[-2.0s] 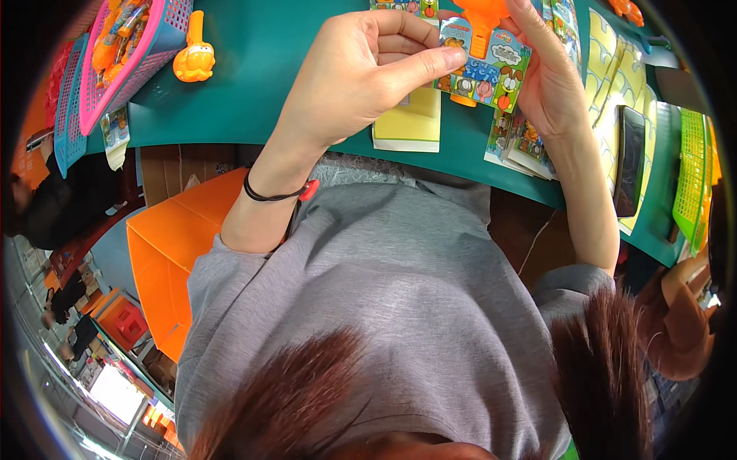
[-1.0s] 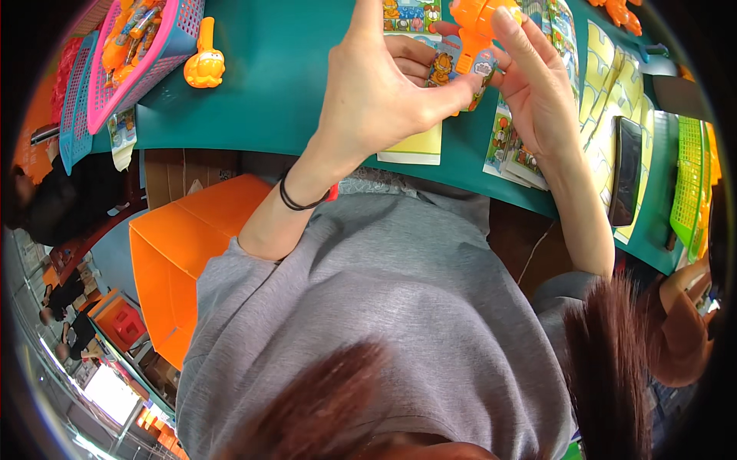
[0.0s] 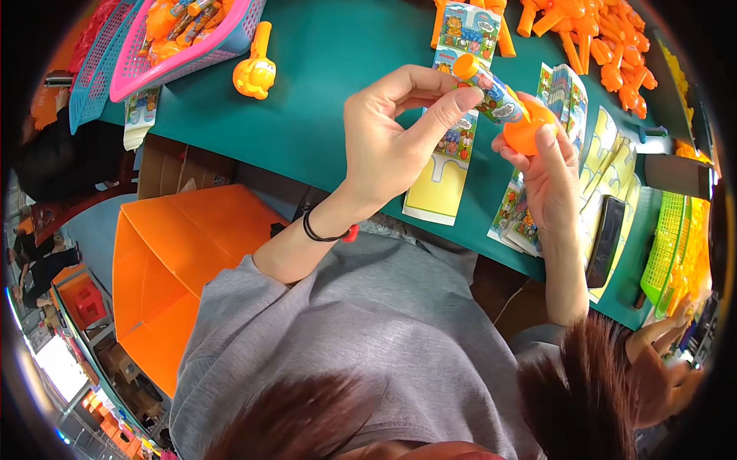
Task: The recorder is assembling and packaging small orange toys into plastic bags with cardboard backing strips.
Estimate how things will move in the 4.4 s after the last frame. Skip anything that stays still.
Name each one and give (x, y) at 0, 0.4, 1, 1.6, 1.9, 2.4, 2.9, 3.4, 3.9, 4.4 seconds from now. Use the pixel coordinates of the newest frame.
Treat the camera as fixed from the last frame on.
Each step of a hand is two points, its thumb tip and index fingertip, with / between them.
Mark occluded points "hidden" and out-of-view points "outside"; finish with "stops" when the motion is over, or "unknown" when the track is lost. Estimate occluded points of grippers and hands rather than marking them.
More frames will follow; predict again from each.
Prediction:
orange cat-head toy: (515, 113) (497, 135) (505, 125) (490, 137) (467, 114) hidden hidden hidden hidden hidden
colorful cartoon sticker: (495, 97) (487, 104) (481, 98) (468, 127) hidden hidden hidden hidden hidden hidden
yellow sticker backing strip: (454, 132) (454, 132) (454, 132) (454, 132) (454, 132) (458, 116) (477, 135) (469, 134) (480, 146) (500, 133)
colorful cartoon sticker: (456, 138) (456, 138) (456, 138) (456, 138) (456, 138) (453, 131) (474, 139) (470, 133) (486, 140) (548, 121)
colorful cartoon sticker: hidden hidden hidden hidden hidden (466, 72) (493, 88) (473, 94) (485, 102) (509, 98)
colorful cartoon sticker: (470, 29) (470, 29) (470, 29) (470, 29) (470, 29) (476, 30) (506, 55) (484, 59) (502, 65) (531, 62)
left hand: (474, 100)/(466, 94) (478, 92)/(470, 40) (427, 63)/(453, 61) (470, 140)/(478, 119) (409, 103)/(408, 84) (255, 3)/outside (460, 155)/(466, 155) (451, 155)/(461, 158) (451, 170)/(457, 171) (470, 191)/(478, 179)
right hand: (542, 122)/(517, 97) (530, 131)/(479, 124) (543, 120)/(501, 112) (525, 131)/(488, 123) (519, 143)/(492, 106) (482, 98)/(488, 91) (498, 134)/(511, 106) (487, 148)/(481, 134) (495, 135)/(491, 126) (564, 106)/(556, 103)

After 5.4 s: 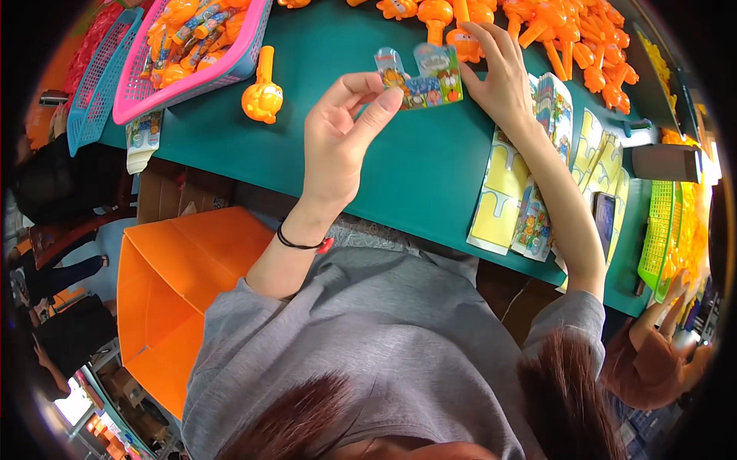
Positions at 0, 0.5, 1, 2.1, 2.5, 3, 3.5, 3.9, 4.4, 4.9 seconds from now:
colorful cartoon sticker: (421, 85) (458, 64) (467, 112) (508, 173) (506, 172) (504, 172) (503, 172) (503, 172) (502, 171) (488, 174)
orange cat-head toy: (466, 41) (516, 109) (529, 124) (524, 144) (522, 143) (521, 145) (520, 145) (519, 146) (519, 147) (506, 146)
left hand: (395, 100)/(387, 86) (468, 141)/(433, 70) (429, 116)/(433, 107) (489, 163)/(485, 160) stops
right hand: (456, 59)/(463, 22) (565, 80)/(513, 71) (566, 112)/(527, 88) (554, 116)/(518, 88) (552, 113)/(519, 85) (549, 117)/(519, 88) (549, 115)/(522, 82) (548, 114)/(518, 84) (547, 117)/(517, 91) (526, 123)/(509, 97)

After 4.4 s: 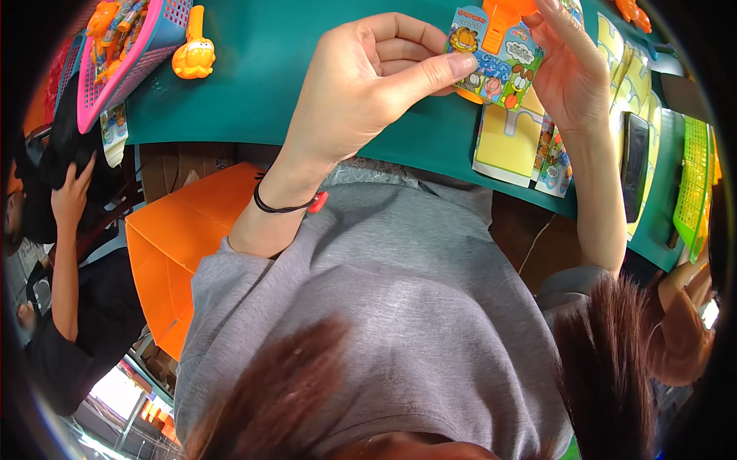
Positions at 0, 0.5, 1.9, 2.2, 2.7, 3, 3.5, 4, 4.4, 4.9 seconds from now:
yellow sticker backing strip: (510, 124) (510, 124) (510, 124) (510, 124) (510, 124) (510, 124) (510, 124) (450, 60) (462, 98) (460, 102)
colorful cartoon sticker: (493, 68) (473, 72) (424, 6) outside (421, 42) (420, 34) hidden hidden hidden hidden
orange cat-head toy: (501, 23) (482, 26) (458, 25) (437, 14) (459, 36) (458, 34) (192, 7) (83, 60) stops
colorful cartoon sticker: hidden hidden outside outside outside outside outside (451, 14) (465, 50) (461, 59)
colorful cartoon sticker: hidden hidden outside outside outside outside outside outside outside (456, 7)
left hand: (461, 64)/(449, 49) (489, 78)/(451, 21) (387, 17)/outside (389, 15)/outside (414, 62)/(430, 11) (419, 37)/(427, 14) unknown
right hand: outside (512, 1)/outside (500, 20)/(467, 22) (473, 19)/outside (502, 9)/(463, 26) (485, 21)/(455, 26) (523, 9)/outside outside (475, 70)/(473, 40) (485, 76)/(480, 63)

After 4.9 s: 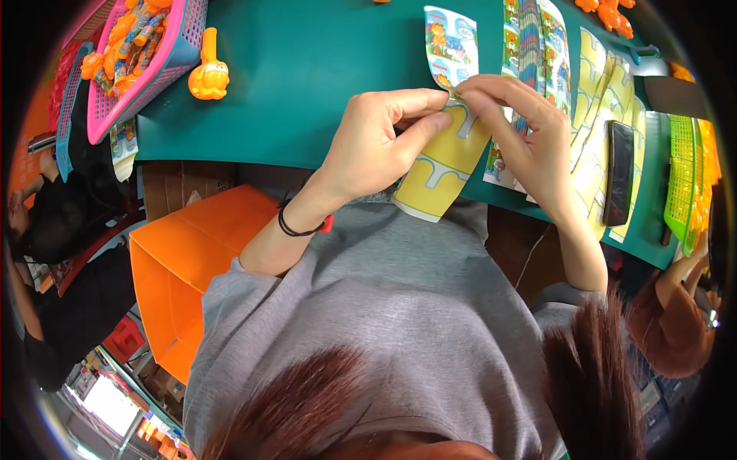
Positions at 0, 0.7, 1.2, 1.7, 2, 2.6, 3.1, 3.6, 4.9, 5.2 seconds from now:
yellow sticker backing strip: (455, 127) (463, 124) (464, 102) (461, 118) (461, 118) (485, 167) (497, 168) stops
colorful cartoon sticker: (456, 90) (486, 80) (582, 16) (406, 19) (472, 62) (409, 6) (397, 18) (460, 114) (484, 101) (483, 103)
orange cat-head toy: outside outside outside outside outside (491, 31) (483, 35) (480, 45) (485, 57) (484, 58)
colorful cartoon sticker: (451, 40) (470, 35) (484, 35) (487, 33) (487, 33) hidden hidden hidden hidden hidden
left hand: (448, 119)/(455, 102) (447, 130)/(449, 108) (478, 124)/(477, 112) (398, 44)/(403, 43) (447, 91)/(439, 53) (471, 96)/(405, 22) (452, 81)/(397, 26) (443, 100)/(441, 93) (468, 82)/(465, 80) (466, 84)/(459, 80)
right hand: (476, 101)/(472, 89) (487, 80)/(481, 70) (577, 33)/(576, 22) (481, 15)/outside outside (540, 28)/outside (542, 24)/outside (525, 17)/(472, 11) (522, 16)/(470, 13) unknown

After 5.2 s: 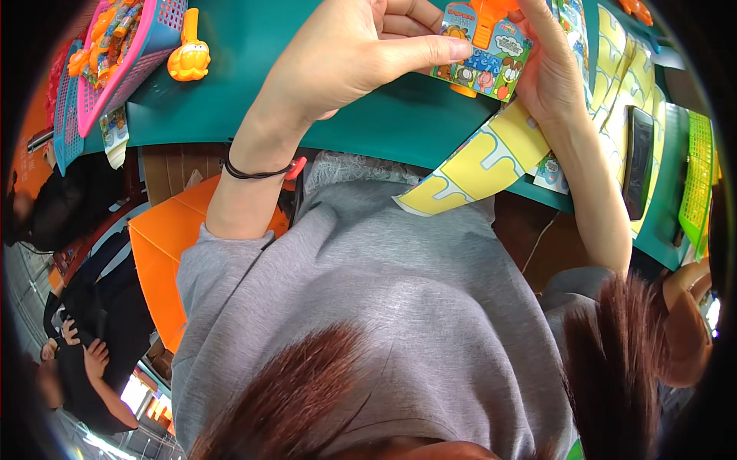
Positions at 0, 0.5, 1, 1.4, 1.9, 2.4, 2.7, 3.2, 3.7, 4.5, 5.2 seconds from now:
colorful cartoon sticker: (481, 61) (482, 58) (460, 47) (398, 9) outside outside outside outside (409, 22) hidden hidden
orange cat-head toy: (486, 17) (484, 18) (472, 11) outside outside (444, 2) (439, 10) outside (454, 19) outside hidden
left hand: (466, 47)/(459, 44) (480, 65)/(467, 43) (479, 57)/outside (446, 19)/outside (390, 10)/(374, 2) (388, 1)/outside outside (407, 9)/outside (399, 52)/outside outside (519, 144)/(499, 88)

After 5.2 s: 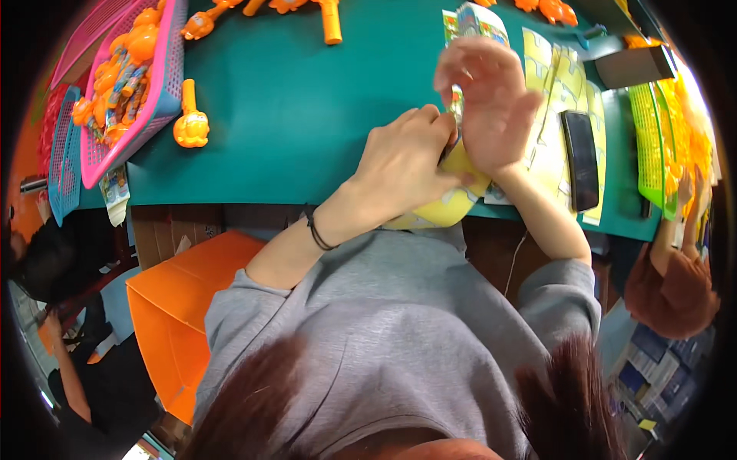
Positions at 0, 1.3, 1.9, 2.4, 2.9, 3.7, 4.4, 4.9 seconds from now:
yellow sticker backing strip: (458, 190) (404, 142) (410, 151) (400, 132) (405, 109) (383, 94) stops
colorful cartoon sticker: hidden (373, 81) (384, 77) (429, 49) (432, 14) (331, 56) (326, 75) (370, 41)
orange cat-head toy: (330, 14) (330, 14) (330, 14) (330, 14) (330, 14) (330, 14) (338, 8) (427, 56)
left hand: (469, 177)/(446, 135) (393, 109)/(398, 94) (398, 111)/(401, 96) (392, 112)/(398, 69) (423, 138)/(426, 75) (322, 69)/(320, 61) (306, 87)/(298, 71) (415, 105)/(357, 51)
right hand: (540, 98)/(468, 39) (413, 91)/(406, 81) (420, 92)/(411, 84) (435, 33)/(430, 30) outside (363, 2)/outside outside (467, 24)/outside

